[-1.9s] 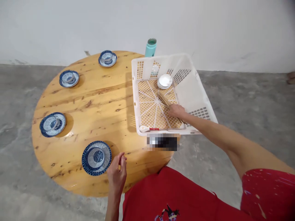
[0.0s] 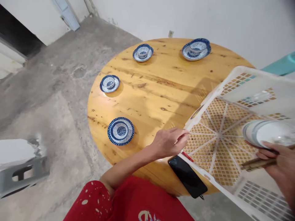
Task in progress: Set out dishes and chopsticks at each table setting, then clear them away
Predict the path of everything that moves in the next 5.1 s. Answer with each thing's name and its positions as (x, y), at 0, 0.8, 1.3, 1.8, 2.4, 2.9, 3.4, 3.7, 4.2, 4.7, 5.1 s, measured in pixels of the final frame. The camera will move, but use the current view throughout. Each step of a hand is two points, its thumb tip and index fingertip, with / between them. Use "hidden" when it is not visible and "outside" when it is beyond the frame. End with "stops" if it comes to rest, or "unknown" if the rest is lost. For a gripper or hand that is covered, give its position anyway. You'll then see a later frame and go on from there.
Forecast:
stack of small white dishes: hidden (150, 103) (155, 97) (159, 92) (158, 89) (158, 89) (156, 91) stops
bundle of wooden chopsticks: hidden (163, 104) (164, 99) (168, 95) (166, 93) (168, 91) (176, 80) (169, 87) (159, 134) (154, 157) (153, 149)
small white dish: hidden hidden hidden hidden hidden hidden (162, 84) (153, 91) (143, 138) (141, 157) (140, 148)
left hand: (186, 137)/(190, 135) (147, 100)/(148, 101) (152, 96)/(154, 97) (156, 91)/(157, 92) (153, 88)/(152, 88) (151, 86)/(152, 84) unknown

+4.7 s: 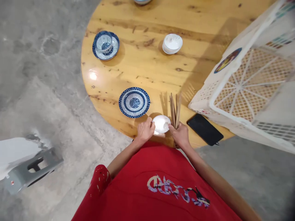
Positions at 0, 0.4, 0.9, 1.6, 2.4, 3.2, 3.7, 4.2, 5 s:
bundle of wooden chopsticks: (176, 120) (172, 113) (167, 111) (166, 110) (168, 110) (172, 112) (173, 112) (175, 113) (176, 111)
small white dish: (161, 124) (158, 116) (154, 114) (153, 113) (154, 113) hidden hidden hidden hidden
left hand: (153, 123)/(152, 123) (149, 119)/(150, 118) (127, 113)/(129, 117) (126, 108)/(127, 111) (124, 109)/(125, 114) (168, 104)/(168, 107) (175, 102)/(170, 105) unknown
right hand: (169, 124)/(171, 128) (166, 117)/(167, 119) (162, 116)/(164, 118) (161, 114)/(163, 117) (161, 114)/(163, 116) (167, 110)/(165, 113) (168, 113)/(166, 115) stops

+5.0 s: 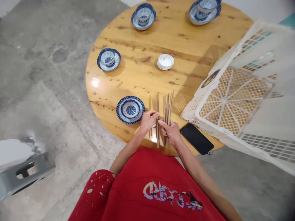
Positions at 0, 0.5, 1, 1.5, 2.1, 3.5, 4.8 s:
bundle of wooden chopsticks: (168, 119) (167, 120) (171, 124) (172, 126) (167, 121) (155, 124) (163, 131)
pair of wooden chopsticks: (158, 120) (158, 121) (150, 118) (151, 119) (149, 123) stops
left hand: (158, 113)/(156, 118) (159, 114)/(157, 118) (152, 113)/(152, 117) (153, 114)/(152, 115) (141, 126)/(143, 129) (146, 145)/(151, 147) (170, 146)/(165, 151)
right hand: (158, 120)/(160, 122) (158, 123)/(160, 124) (162, 124)/(162, 125) (163, 126)/(163, 127) (158, 122)/(161, 124) (151, 117)/(154, 121) (156, 134)/(157, 139)

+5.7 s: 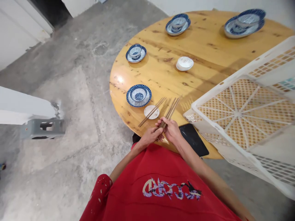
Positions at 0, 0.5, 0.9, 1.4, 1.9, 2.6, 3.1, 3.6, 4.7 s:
bundle of wooden chopsticks: (168, 117) (168, 119) (172, 114) (170, 118) (171, 96) hidden hidden hidden (166, 82)
right hand: (161, 117)/(161, 119) (163, 115)/(165, 118) (165, 114)/(164, 117) (163, 118)/(165, 119) (165, 95)/(167, 94) unknown

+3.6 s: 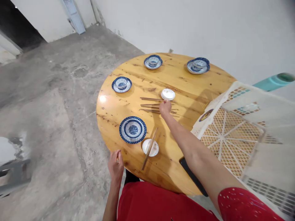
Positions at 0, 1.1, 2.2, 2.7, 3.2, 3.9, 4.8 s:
bundle of wooden chopsticks: hidden (157, 111) (160, 103) stops
small white dish: hidden hidden hidden hidden hidden (134, 115) (122, 102)
left hand: (119, 153)/(121, 150) (117, 144)/(119, 144) (116, 143)/(118, 143) (119, 126)/(122, 126) (141, 107)/(143, 109) (128, 117)/(129, 121) (119, 103)/(119, 106)

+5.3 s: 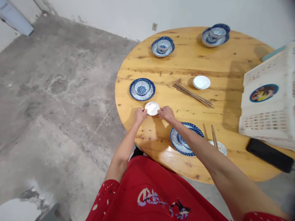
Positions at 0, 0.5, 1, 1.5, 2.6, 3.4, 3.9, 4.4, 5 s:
stack of small white dishes: (201, 82) (201, 82) (201, 82) (201, 82) (201, 82) (200, 81) (197, 79) (162, 70) (159, 69)
right hand: (159, 112)/(158, 115) (158, 113)/(157, 116) (157, 113)/(157, 117) (157, 112)/(155, 116) (201, 89)/(197, 92) (200, 88)/(200, 89) (198, 86)/(196, 86) (161, 75)/(163, 74) (160, 76)/(160, 75)

